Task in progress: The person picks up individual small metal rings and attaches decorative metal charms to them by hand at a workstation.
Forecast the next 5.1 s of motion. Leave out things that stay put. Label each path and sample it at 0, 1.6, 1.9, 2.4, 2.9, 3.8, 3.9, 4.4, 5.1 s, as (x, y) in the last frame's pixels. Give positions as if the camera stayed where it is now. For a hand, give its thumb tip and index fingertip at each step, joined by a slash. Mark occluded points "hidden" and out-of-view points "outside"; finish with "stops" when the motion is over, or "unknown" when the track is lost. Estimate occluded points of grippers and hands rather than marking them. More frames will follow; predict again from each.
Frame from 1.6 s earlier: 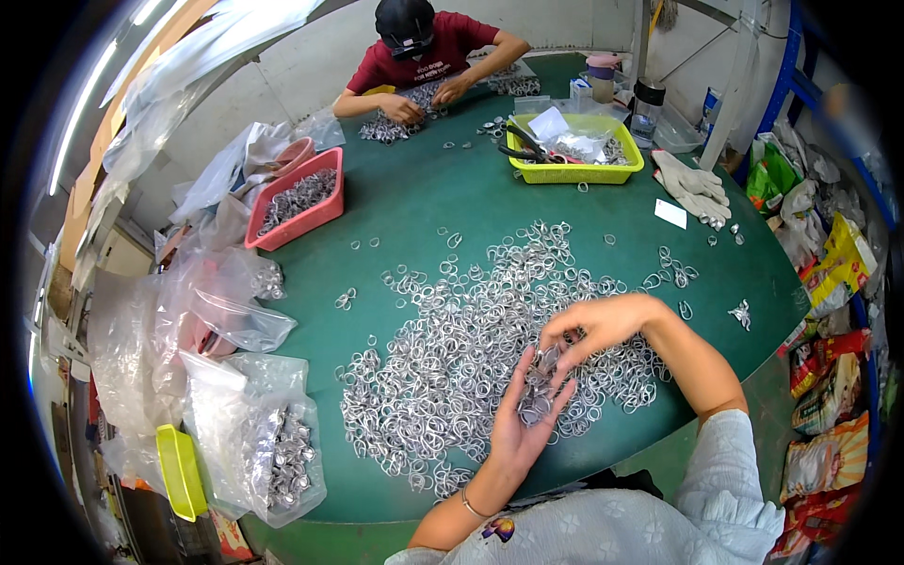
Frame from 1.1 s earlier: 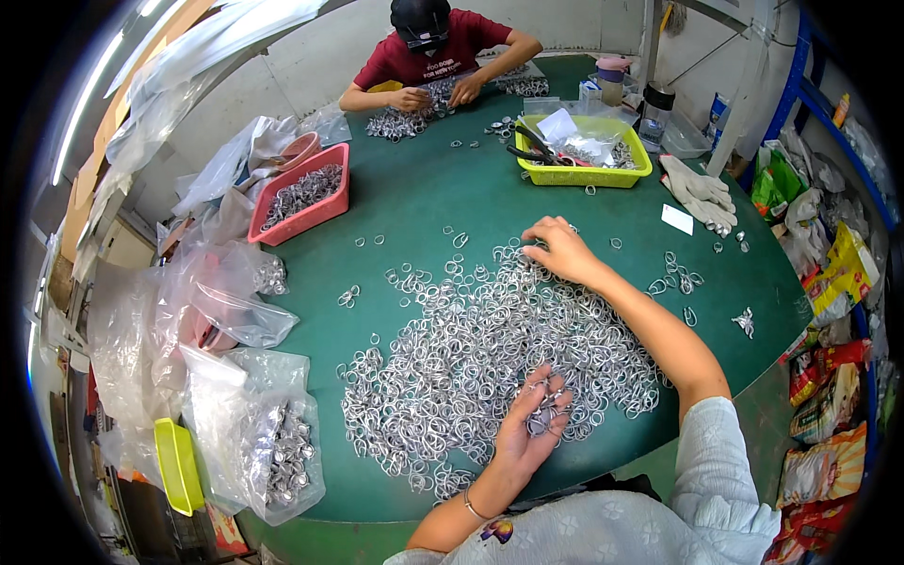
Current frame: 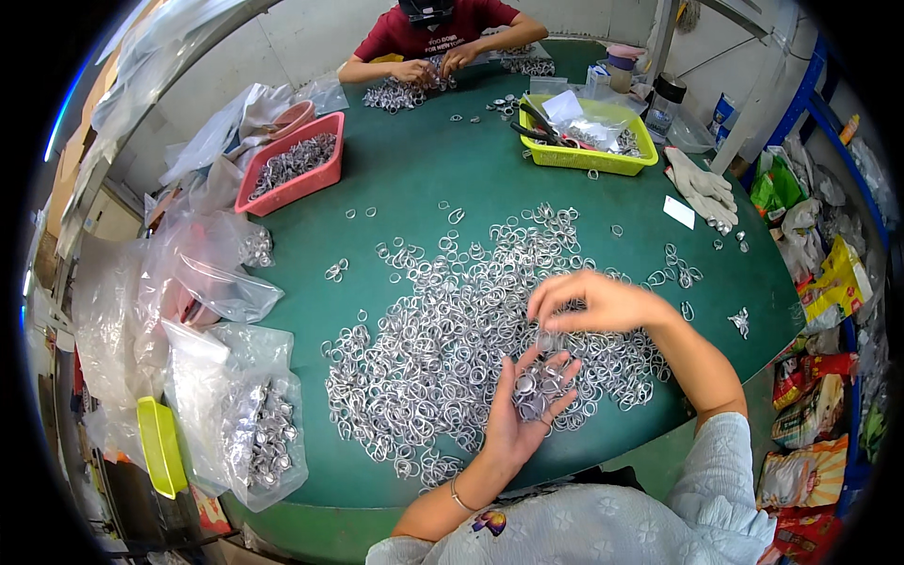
bunch of silver metal charms: (538, 390) hidden (573, 435) (569, 418) (553, 407) stops
silver ring with round charm: hidden hidden (511, 300) (541, 313) (554, 314) (584, 315) (577, 317) (580, 320) (558, 374)
right hand: (548, 325)/(545, 319) (507, 325)/(501, 309) (517, 301)/(512, 288) (558, 310)/(543, 293) (573, 306)/(563, 296) (600, 297)/(602, 303) (591, 305)/(599, 307) (592, 309)/(601, 311) (577, 362)/(578, 367)

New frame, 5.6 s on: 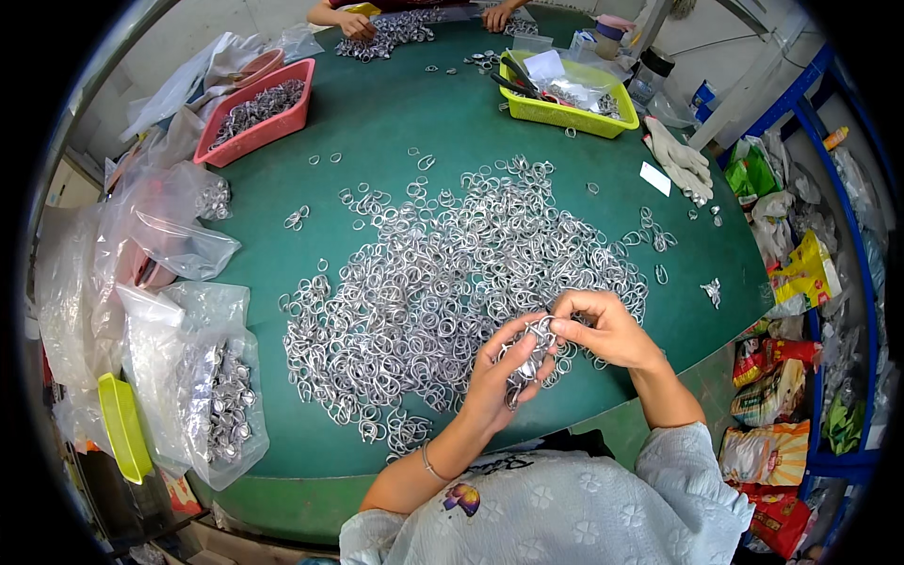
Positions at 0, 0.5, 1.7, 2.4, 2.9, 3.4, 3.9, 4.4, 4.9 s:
bunch of silver metal charms: (524, 370) (520, 371) (531, 367) (533, 364) (513, 357) (510, 357) (518, 355) stops
silver ring with round charm: (542, 331) (540, 333) (552, 334) (557, 340) (462, 153) (353, 84) stops
silver ring with round charm: hidden hidden hidden hidden hidden hidden hidden (577, 239) (560, 228)
left hand: (527, 334)/(543, 314) (523, 333)/(543, 318) (541, 345)/(549, 317) (550, 352)/(556, 328) (507, 324)/(521, 319) (506, 325)/(517, 318) (520, 324)/(533, 315) (507, 316)/(531, 329) (513, 318)/(536, 324)
right hand: (552, 324)/(555, 333) (550, 326)/(554, 327) (564, 318)/(565, 327) (563, 327)/(568, 334) (459, 133)/(469, 148) (482, 198)/(487, 195) (544, 291)/(537, 268) (578, 245)/(576, 237) (566, 222)/(563, 230)

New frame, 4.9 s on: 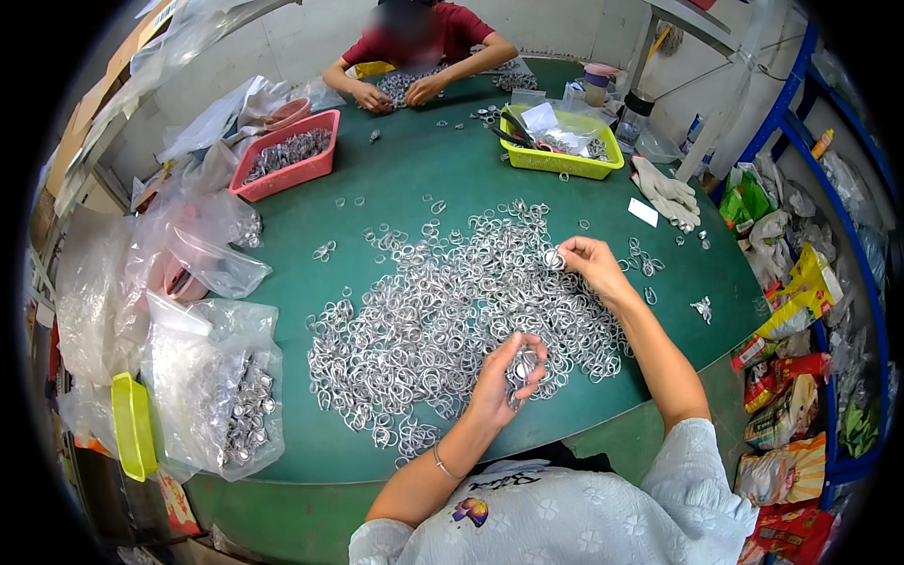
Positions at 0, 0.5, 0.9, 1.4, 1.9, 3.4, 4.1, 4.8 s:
bunch of silver metal charms: (521, 370) (491, 355) (428, 343) (328, 350) (323, 352) (372, 333) (375, 338) (384, 339)
silver ring with round charm: (554, 260) (523, 324) (462, 326) hidden hidden hidden hidden hidden
left hand: (512, 334)/(533, 340) (513, 334)/(512, 332) (451, 328)/(453, 331) (332, 327)/(339, 331) (309, 340)/(324, 351) (352, 304)/(364, 308) (359, 309)/(371, 311) (369, 310)/(383, 313)
right hand: (559, 254)/(557, 262) (527, 312)/(520, 313) (465, 338)/(449, 324) (395, 200)/(389, 200) (389, 151)/(378, 143) (467, 318)/(455, 296) (489, 294)/(484, 286) (488, 306)/(490, 296)

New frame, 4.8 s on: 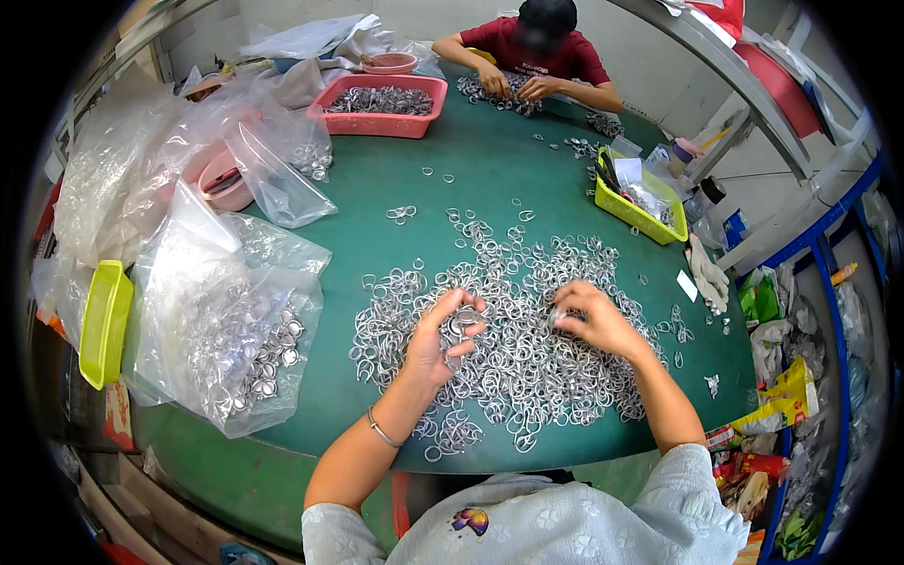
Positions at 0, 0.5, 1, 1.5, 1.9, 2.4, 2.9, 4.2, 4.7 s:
bunch of silver metal charms: (459, 326) (462, 328) (478, 338) (476, 338) (409, 320) (237, 338) hidden hidden hidden
silver ring with round charm: (557, 319) (560, 301) (517, 328) hidden hidden hidden hidden hidden hidden
silver ring with round charm: hidden hidden hidden hidden hidden hidden (602, 374) (535, 417) (547, 439)
left hand: (454, 292)/(466, 300) (460, 295)/(470, 302) (503, 326)/(512, 322) (483, 315)/(492, 312) (411, 291)/(416, 283) (236, 330)/(232, 330) (228, 319)/(193, 308) (519, 422)/(521, 415) (526, 439)/(532, 432)
right hand: (557, 326)/(561, 317) (564, 303)/(561, 304) (521, 332)/(512, 329) (515, 353)/(522, 342) (570, 416)/(572, 385) (584, 397)/(590, 370) (603, 379)/(611, 368) (554, 410)/(549, 403) (565, 425)/(570, 421)

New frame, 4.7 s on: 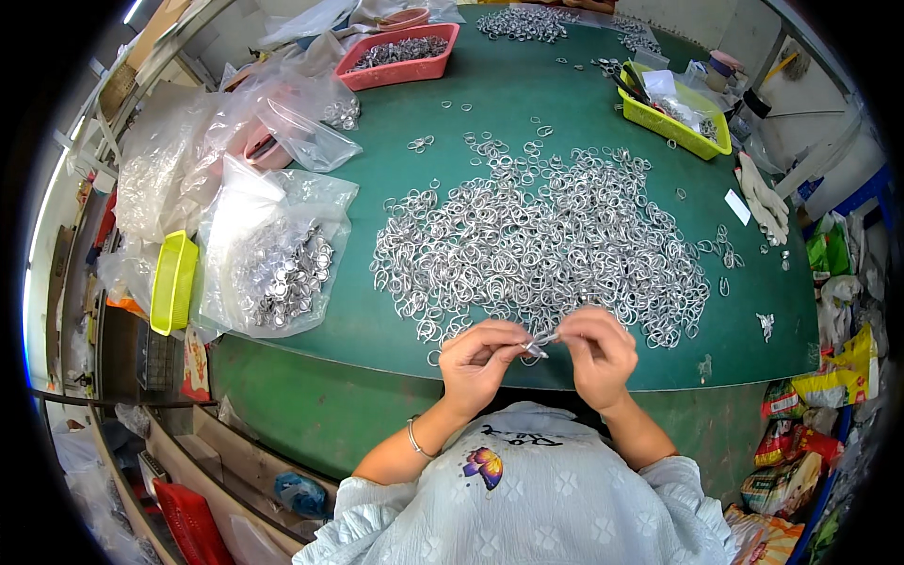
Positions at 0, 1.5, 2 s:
silver ring with round charm: (537, 346) (534, 380) (532, 379)
left hand: (516, 345)/(521, 337) (529, 387)/(542, 324) (517, 381)/(545, 324)
right hand: (559, 333)/(560, 328) (546, 379)/(535, 361) (539, 380)/(528, 368)

